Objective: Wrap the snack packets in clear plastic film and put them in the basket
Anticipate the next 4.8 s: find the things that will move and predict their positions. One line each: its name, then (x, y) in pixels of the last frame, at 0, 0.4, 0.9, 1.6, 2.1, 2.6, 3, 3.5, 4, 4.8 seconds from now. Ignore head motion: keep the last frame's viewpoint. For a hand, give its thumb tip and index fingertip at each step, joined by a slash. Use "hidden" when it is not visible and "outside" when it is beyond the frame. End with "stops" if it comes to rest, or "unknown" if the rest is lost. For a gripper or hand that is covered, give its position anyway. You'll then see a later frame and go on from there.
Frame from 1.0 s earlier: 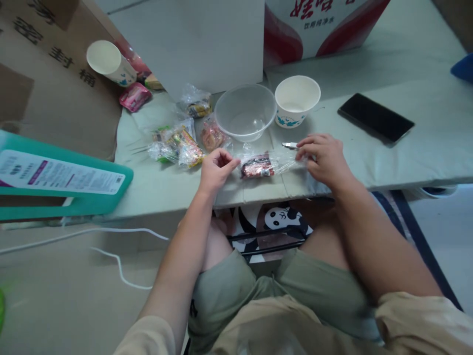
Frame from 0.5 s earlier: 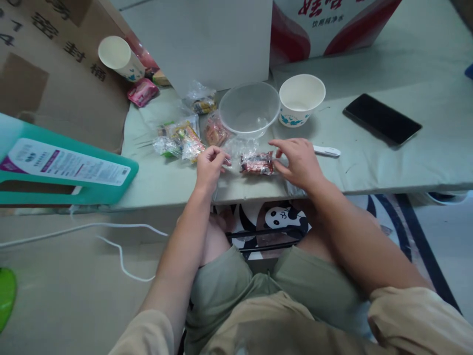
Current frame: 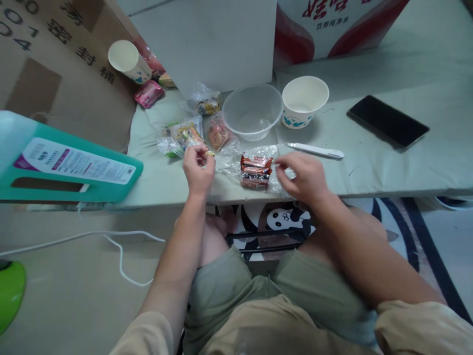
dark red snack packets: (256, 171) (254, 171) (253, 168) (251, 178) (293, 140) (257, 116) stops
clear plastic film sheet: (244, 166) (252, 158) (245, 168) (240, 163) (250, 171) (250, 174) (249, 184) (248, 184) (258, 186) (253, 180)
left hand: (210, 158)/(209, 155) (240, 175)/(241, 165) (232, 166)/(232, 154) (217, 159)/(214, 161) (215, 152)/(212, 156) (218, 159)/(210, 153) (212, 158)/(206, 155) (217, 159)/(213, 146) (239, 204)/(231, 205) (210, 175)/(209, 156)
right hand: (281, 162)/(274, 162) (265, 166)/(262, 168) (255, 182)/(249, 150) (257, 186)/(250, 178) (282, 149)/(293, 136) (259, 148)/(260, 132) (285, 211)/(282, 214) (289, 209)/(285, 213) (287, 205)/(282, 198) (299, 182)/(299, 183)

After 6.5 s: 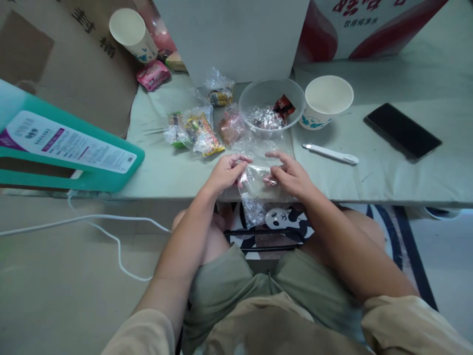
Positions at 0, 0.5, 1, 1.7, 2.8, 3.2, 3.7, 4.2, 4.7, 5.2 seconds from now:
clear plastic film sheet: (258, 177) (263, 163) (263, 170) (263, 161) (265, 156) (265, 154) (266, 158) (266, 158) (262, 156) (263, 164)
left hand: (252, 164)/(251, 162) (256, 161)/(256, 153) (242, 157)/(248, 158) (250, 152)/(246, 136) (253, 148)/(246, 155) (253, 147)/(240, 148) (258, 157)/(244, 141) (256, 154)/(243, 142) (240, 139)/(229, 137) (257, 159)/(251, 158)
right hand: (268, 167)/(265, 155) (272, 161)/(268, 142) (282, 164)/(279, 169) (272, 161)/(280, 160) (282, 158)/(288, 158) (281, 159)/(286, 160) (281, 158)/(286, 160) (280, 160)/(283, 162) (287, 159)/(284, 155) (279, 160)/(277, 157)

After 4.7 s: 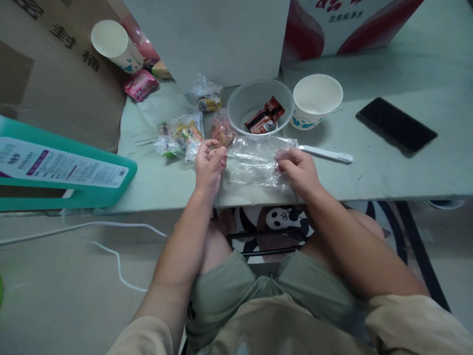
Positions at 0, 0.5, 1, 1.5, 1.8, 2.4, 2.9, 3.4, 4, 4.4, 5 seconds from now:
clear plastic film sheet: (253, 163) (256, 171) (253, 172) (256, 163) (266, 165) (329, 83) (310, 108) stops
pink snack packets: (222, 130) (222, 130) (222, 130) (222, 130) (222, 130) hidden hidden (224, 136) (225, 142) (230, 156) (237, 160)
clear plastic film sheet: (222, 126) (222, 126) (222, 126) (222, 126) (222, 126) hidden hidden (239, 143) (223, 144) (229, 152) (239, 157)
left hand: (230, 147)/(219, 145) (248, 166)/(243, 164) (231, 162)/(231, 168) (240, 161)/(237, 159) (273, 172)/(266, 160) (309, 91)/(317, 80) (332, 81)/(328, 85) (232, 149)/(226, 135) (230, 163)/(234, 153) (230, 166)/(230, 166) (250, 173)/(231, 141)
right hand: (279, 164)/(276, 159) (271, 166)/(270, 162) (276, 166)/(272, 171) (268, 168)/(272, 169) (267, 171)/(267, 171) (302, 131)/(296, 140) (307, 128)/(304, 139) (265, 156)/(262, 151) (236, 160)/(229, 156) (244, 178)/(236, 157) (253, 174)/(251, 173)

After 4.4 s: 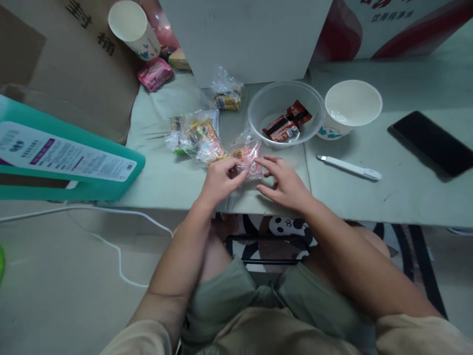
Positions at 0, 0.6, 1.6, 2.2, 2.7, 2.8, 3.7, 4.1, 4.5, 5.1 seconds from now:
pink snack packets: (248, 161) (254, 167) (260, 172) (271, 172) (272, 173) (271, 173) (263, 163) (261, 164) (262, 164) hidden
clear plastic film sheet: (249, 158) (259, 165) (264, 171) (278, 168) (277, 172) (276, 172) (267, 162) (263, 163) (265, 162) hidden
white utility knife: (349, 168) (349, 168) (349, 168) (349, 168) (349, 168) (349, 168) (342, 165) (320, 176) (279, 182) (329, 167)
left hand: (246, 172)/(246, 171) (267, 181)/(249, 144) (266, 175)/(269, 157) (277, 186)/(261, 145) (282, 188)/(268, 145) (282, 188)/(268, 146) (263, 179)/(264, 169) (258, 178)/(257, 169) (263, 178)/(260, 174) unknown
right hand: (259, 186)/(252, 161) (272, 183)/(270, 182) (273, 181)/(261, 169) (275, 179)/(279, 158) (274, 180)/(260, 176) (273, 181)/(259, 178) (339, 168)/(336, 156) (313, 176)/(309, 174) (275, 186)/(278, 196) (330, 171)/(330, 169)

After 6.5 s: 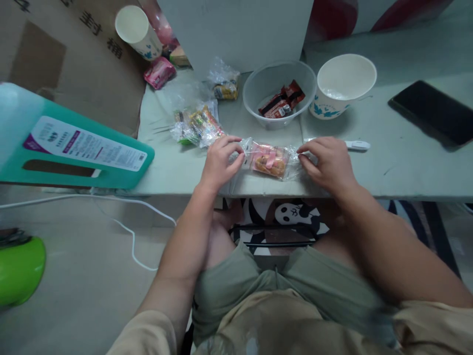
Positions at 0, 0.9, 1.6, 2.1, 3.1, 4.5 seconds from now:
pink snack packets: (269, 161) (271, 160) (274, 157) (271, 150) (270, 152) (288, 162)
clear plastic film sheet: (271, 159) (271, 158) (274, 155) (278, 149) (273, 170) (257, 161)
left hand: (241, 154)/(242, 158) (239, 155)/(240, 144) (258, 159)/(258, 139) (252, 147)/(247, 136) (256, 179)/(251, 186) (239, 136)/(236, 147)
right hand: (298, 157)/(294, 155) (310, 150)/(307, 140) (283, 164)/(280, 146) (310, 144)/(314, 126) (298, 166)/(294, 164) (280, 170)/(283, 159)

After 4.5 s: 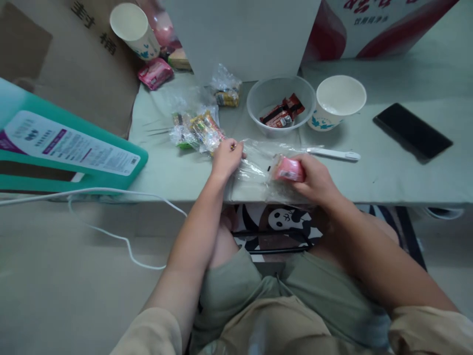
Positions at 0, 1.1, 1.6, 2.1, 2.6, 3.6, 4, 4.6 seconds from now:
pink snack packets: (289, 170) (274, 100) stops
clear plastic film sheet: (260, 168) (274, 188) (284, 176) (280, 164) (275, 166) (276, 167) (279, 167) (285, 180)
left hand: (241, 143)/(239, 154) (249, 152)/(248, 164) (243, 143)/(238, 148) (252, 157)/(243, 156) (247, 153)/(243, 147) (234, 130)/(229, 139) (255, 155)/(237, 137) (244, 166)/(246, 169)
right hand: (283, 177)/(286, 167) (301, 166)/(311, 146) (354, 140)/(357, 134) (314, 144)/(317, 147) (314, 155)/(315, 151) (319, 165)/(317, 169) (320, 165)/(314, 169) (328, 164)/(317, 165)

